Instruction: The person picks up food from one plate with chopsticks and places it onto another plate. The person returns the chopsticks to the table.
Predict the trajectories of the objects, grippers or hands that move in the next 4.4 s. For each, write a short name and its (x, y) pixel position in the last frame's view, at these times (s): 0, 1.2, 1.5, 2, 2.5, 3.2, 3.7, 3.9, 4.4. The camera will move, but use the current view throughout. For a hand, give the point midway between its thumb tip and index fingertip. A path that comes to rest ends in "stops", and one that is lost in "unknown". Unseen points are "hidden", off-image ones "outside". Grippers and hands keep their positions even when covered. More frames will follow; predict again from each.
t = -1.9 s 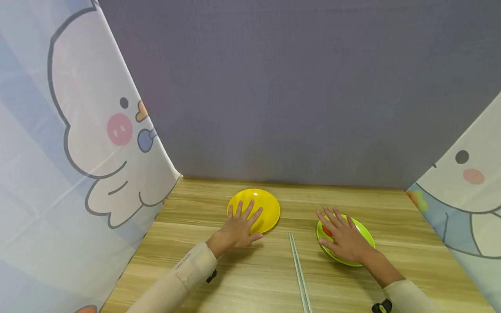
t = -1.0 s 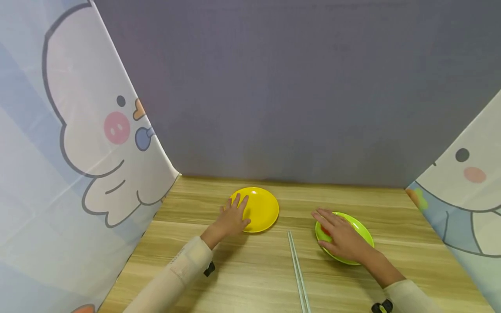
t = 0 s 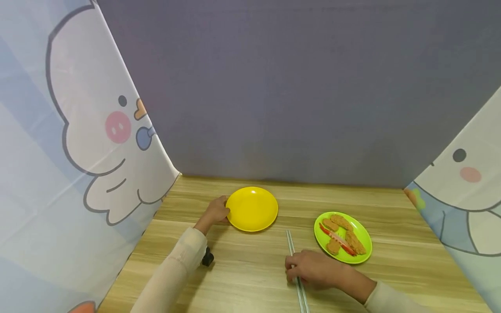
pair of pale green chopsticks: (298, 274) (300, 275) (298, 273) (293, 268) (297, 240) (304, 239) (304, 240) (304, 238) (319, 220)
right hand: (295, 289) (301, 297) (299, 297) (292, 279) (299, 244) (305, 243) (302, 249) (301, 245) (313, 221)

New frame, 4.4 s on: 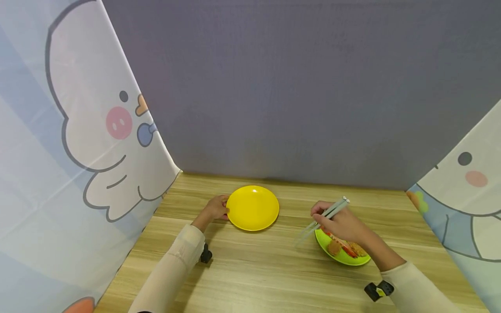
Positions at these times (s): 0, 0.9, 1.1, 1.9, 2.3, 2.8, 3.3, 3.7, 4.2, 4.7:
pair of pale green chopsticks: (321, 221) (357, 210) (357, 211) (356, 213) (358, 213) (360, 210) (354, 204) (338, 199) (311, 197) (292, 198)
small chicken nugget: (332, 226) (332, 226) (332, 226) (330, 226) (330, 225) (328, 219) (319, 212) (305, 208) (282, 205) (266, 207)
right hand: (315, 223) (356, 203) (359, 203) (359, 206) (359, 205) (362, 202) (353, 197) (337, 193) (310, 191) (288, 193)

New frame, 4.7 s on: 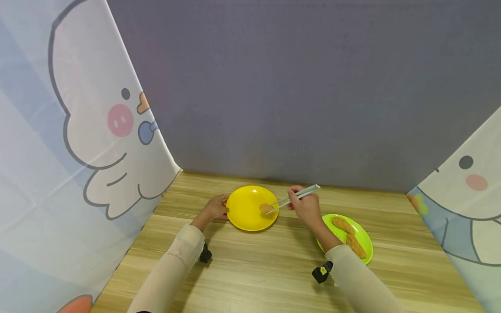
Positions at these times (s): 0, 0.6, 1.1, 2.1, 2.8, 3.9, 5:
pair of pale green chopsticks: (292, 199) (288, 203) (288, 203) (335, 201) (353, 214) (352, 221) (356, 221)
right hand: (289, 194) (284, 198) (285, 197) (328, 196) (345, 212) (347, 222) (349, 220)

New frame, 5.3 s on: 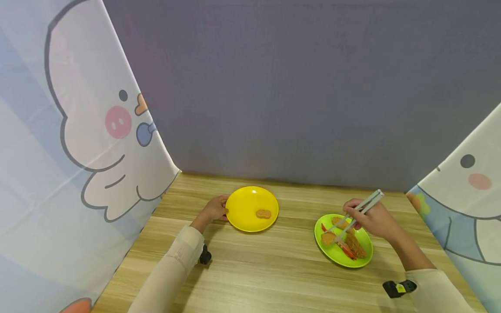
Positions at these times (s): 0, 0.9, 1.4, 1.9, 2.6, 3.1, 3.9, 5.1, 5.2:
pair of pale green chopsticks: (355, 217) (335, 199) (312, 192) (291, 191) (285, 194) (285, 194) (318, 190) (373, 209) (373, 209)
small chicken nugget: (329, 237) (304, 214) (284, 205) (267, 202) (264, 204) stops
right hand: (349, 215) (329, 196) (308, 187) (285, 186) (280, 190) (283, 190) (316, 184) (373, 200) (374, 200)

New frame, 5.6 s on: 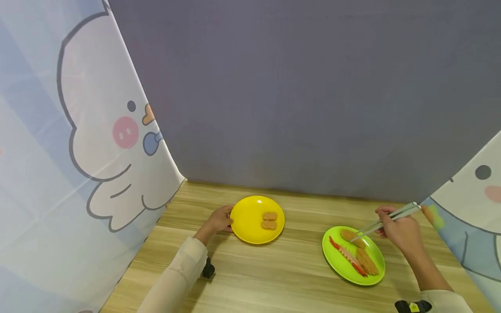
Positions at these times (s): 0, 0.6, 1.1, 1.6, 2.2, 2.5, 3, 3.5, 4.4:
pair of pale green chopsticks: (384, 223) (381, 222) (385, 222) (387, 221) (383, 215) (373, 211) (348, 205) (320, 200) (292, 200)
fried chicken wing: (352, 238) (352, 237) (349, 235) (349, 233) (339, 224) (330, 218) (307, 212) (287, 206) (265, 206)
right hand: (384, 214) (386, 215) (388, 213) (392, 212) (385, 206) (375, 201) (348, 195) (322, 191) (292, 193)

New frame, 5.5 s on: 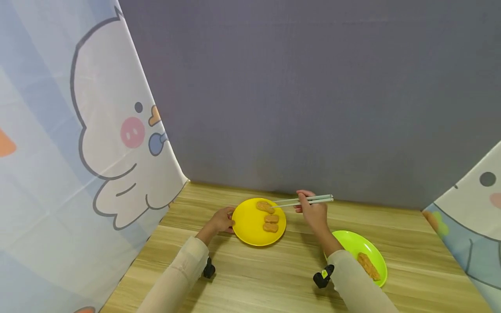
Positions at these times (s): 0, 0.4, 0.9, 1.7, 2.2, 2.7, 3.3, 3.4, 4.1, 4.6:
pair of pale green chopsticks: hidden (320, 202) (349, 208) (377, 233) (388, 244) (385, 247) (388, 246) (388, 247) (390, 249) (390, 243)
red and white crab leg: hidden (345, 259) (345, 259) (345, 259) (345, 259) (346, 258) (346, 259) (346, 259) (345, 257) (341, 248)

